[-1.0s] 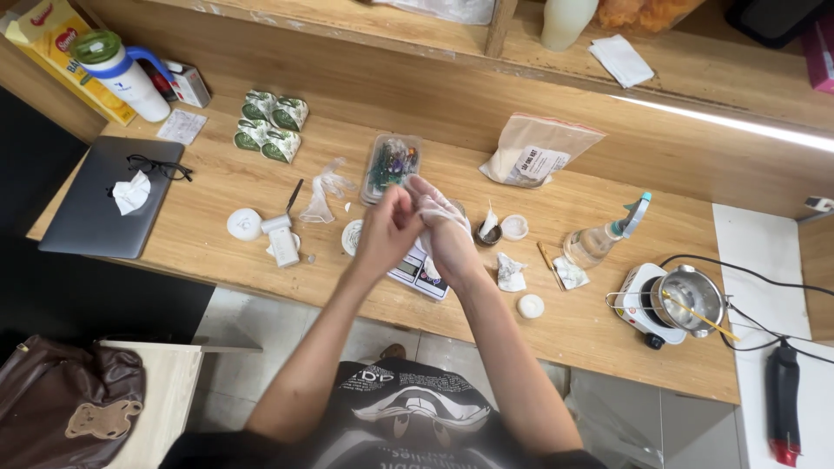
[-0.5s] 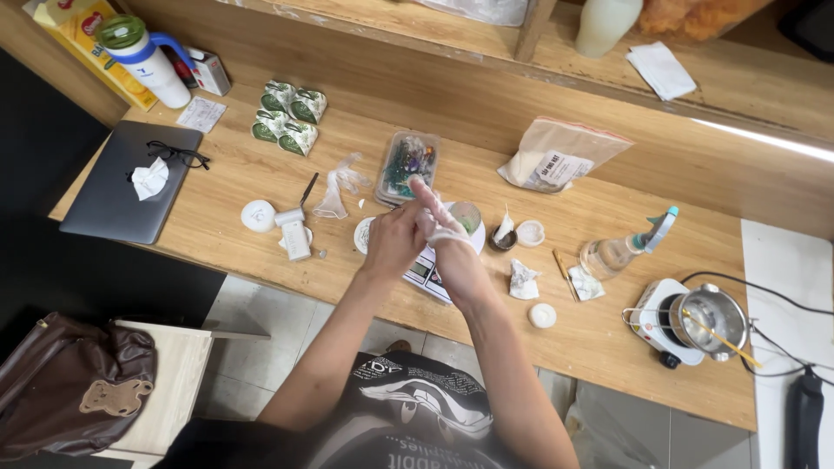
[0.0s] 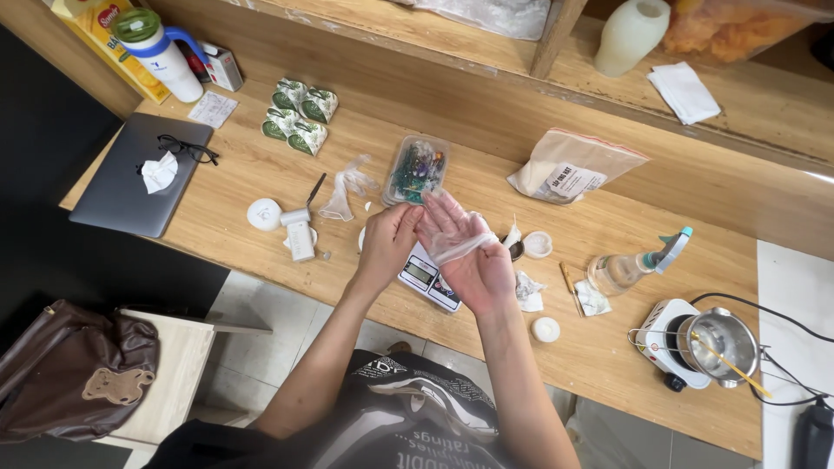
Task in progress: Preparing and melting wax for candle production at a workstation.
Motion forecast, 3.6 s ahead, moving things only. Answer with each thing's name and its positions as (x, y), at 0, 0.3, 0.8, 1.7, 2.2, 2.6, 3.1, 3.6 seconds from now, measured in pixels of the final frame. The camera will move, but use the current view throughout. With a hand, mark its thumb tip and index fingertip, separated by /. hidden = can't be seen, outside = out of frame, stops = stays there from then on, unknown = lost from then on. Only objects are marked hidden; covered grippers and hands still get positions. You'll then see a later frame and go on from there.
translucent disposable glove: (452, 236) (463, 253) (455, 254) (454, 269) (338, 203) (381, 200) (383, 223) (383, 223)
left hand: (418, 209)/(422, 223) (331, 166)/(340, 190) (408, 199)/(400, 218) (420, 201)/(421, 195) (326, 129)/(334, 150) (359, 141)/(343, 154) (479, 243)/(484, 196) (501, 250)/(515, 218)
right hand: (477, 215)/(439, 193) (482, 233)/(445, 211) (479, 238)/(440, 213) (481, 267)/(442, 239) (508, 288)/(461, 263) (488, 288)/(472, 283) (520, 247)/(509, 211) (512, 231)/(532, 181)

